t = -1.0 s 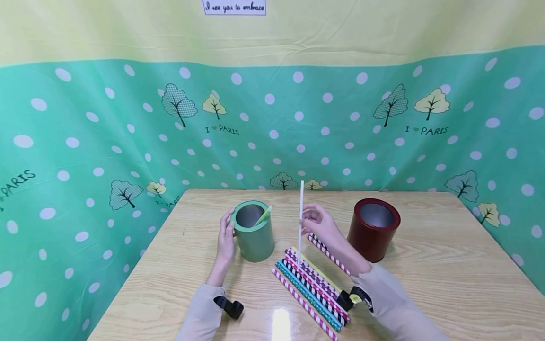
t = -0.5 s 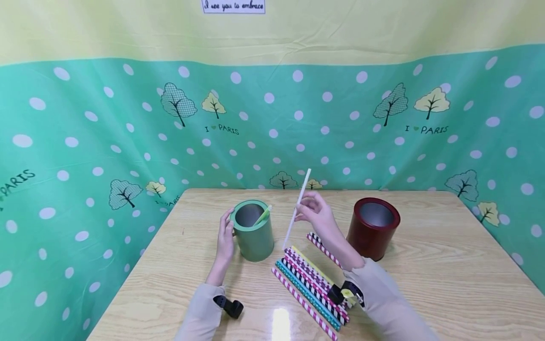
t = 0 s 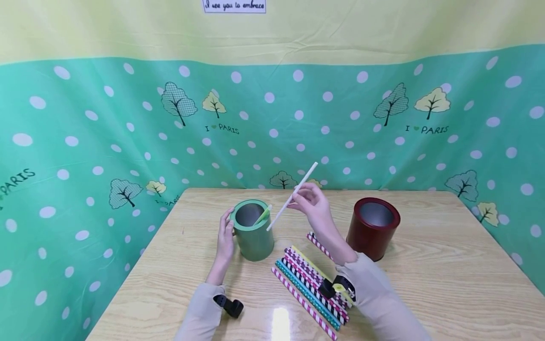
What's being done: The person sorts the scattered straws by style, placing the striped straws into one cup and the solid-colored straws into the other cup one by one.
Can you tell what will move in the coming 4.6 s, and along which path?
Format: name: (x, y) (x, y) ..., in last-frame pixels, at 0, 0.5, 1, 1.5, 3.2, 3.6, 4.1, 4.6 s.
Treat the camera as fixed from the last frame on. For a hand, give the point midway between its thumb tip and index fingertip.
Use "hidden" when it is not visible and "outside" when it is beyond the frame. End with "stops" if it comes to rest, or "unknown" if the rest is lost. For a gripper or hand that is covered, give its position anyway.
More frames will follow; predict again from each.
white straw: (292, 196) (279, 198) (263, 215) stops
yellow patterned straw: (320, 274) (320, 274) (320, 274) (320, 274) (320, 274) (322, 271) (326, 267) (314, 248)
right hand: (291, 193) (281, 194) (271, 200) (282, 221) unknown

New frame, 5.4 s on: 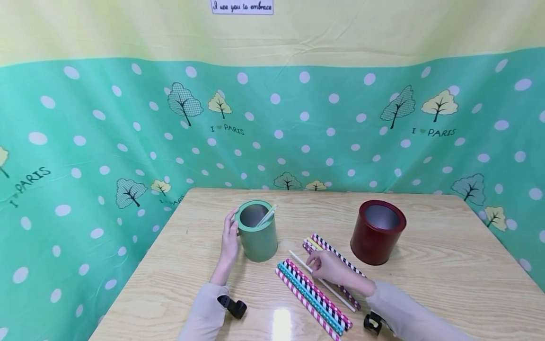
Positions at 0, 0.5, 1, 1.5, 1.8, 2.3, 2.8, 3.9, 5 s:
white straw: (323, 281) (319, 276) (313, 270) (306, 260) (300, 251) (295, 231) (291, 218) (286, 200) (268, 215)
right hand: (308, 272) (306, 266) (302, 260) (297, 251) (294, 241) (292, 226) (291, 212) (289, 194) (280, 204)

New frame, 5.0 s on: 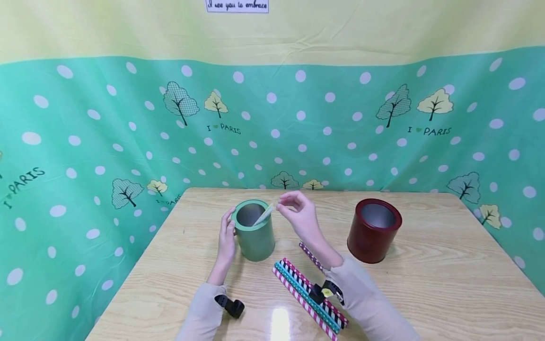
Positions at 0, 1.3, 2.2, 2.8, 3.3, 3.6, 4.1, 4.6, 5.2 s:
black and white striped straw: (310, 291) (310, 291) (310, 291) (310, 292) (314, 289) (318, 288) stops
pink dotted straw: (311, 286) (311, 286) (311, 286) (315, 290) (318, 286) (322, 280) stops
right hand: (276, 203) (283, 256) (288, 274) (291, 282) (293, 284) (295, 287) (295, 288) (295, 289) (298, 285)

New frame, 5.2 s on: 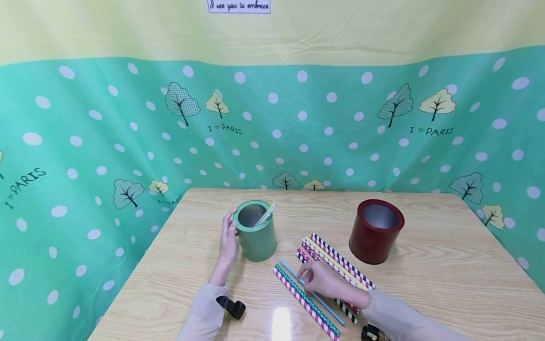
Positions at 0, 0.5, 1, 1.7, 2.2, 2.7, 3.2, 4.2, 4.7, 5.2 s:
light blue straw: (312, 291) (308, 276) (301, 256) (290, 224) (286, 211) (279, 204) (269, 212) (263, 219) stops
left hand: (230, 216) (230, 216) (230, 217) (230, 216) (231, 216) (230, 216) (230, 216) (224, 216) (245, 220) (279, 241)
right hand: (299, 286) (299, 269) (295, 246) (288, 221) (283, 210) (278, 205) (270, 208) (294, 223) (331, 226) (372, 226)

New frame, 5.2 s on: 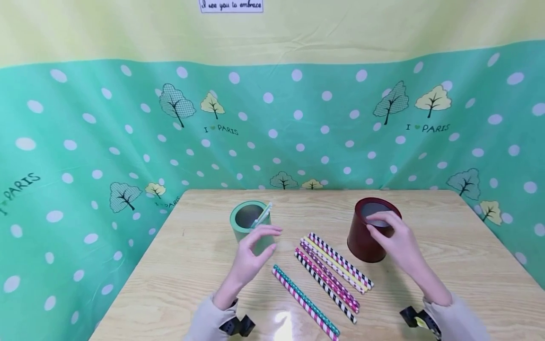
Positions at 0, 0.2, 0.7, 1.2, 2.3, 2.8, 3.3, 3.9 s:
pink and white striped straw: (305, 305) (305, 305) (305, 305) (306, 306) (305, 313) (306, 312) (312, 294) (319, 267)
left hand: (275, 242) (286, 252) (295, 279) (291, 294) (293, 308) (294, 307) (299, 292) (308, 270)
right hand: (369, 225) (378, 226) (384, 229) (384, 233) stops

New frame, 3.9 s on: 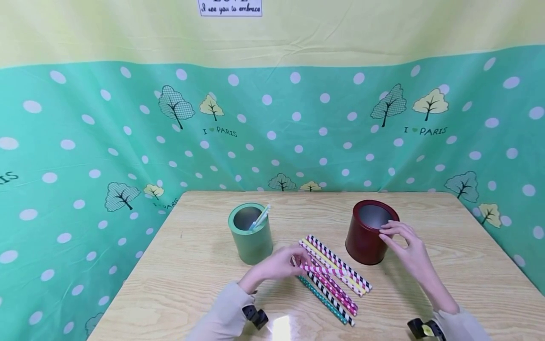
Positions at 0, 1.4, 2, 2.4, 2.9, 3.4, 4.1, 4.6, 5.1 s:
pink and white striped straw: (317, 269) (336, 196) (356, 197) (361, 214) stops
left hand: (306, 272) (339, 202) (358, 201) (351, 205) (334, 228) (325, 257) (311, 282) (310, 287) (309, 290)

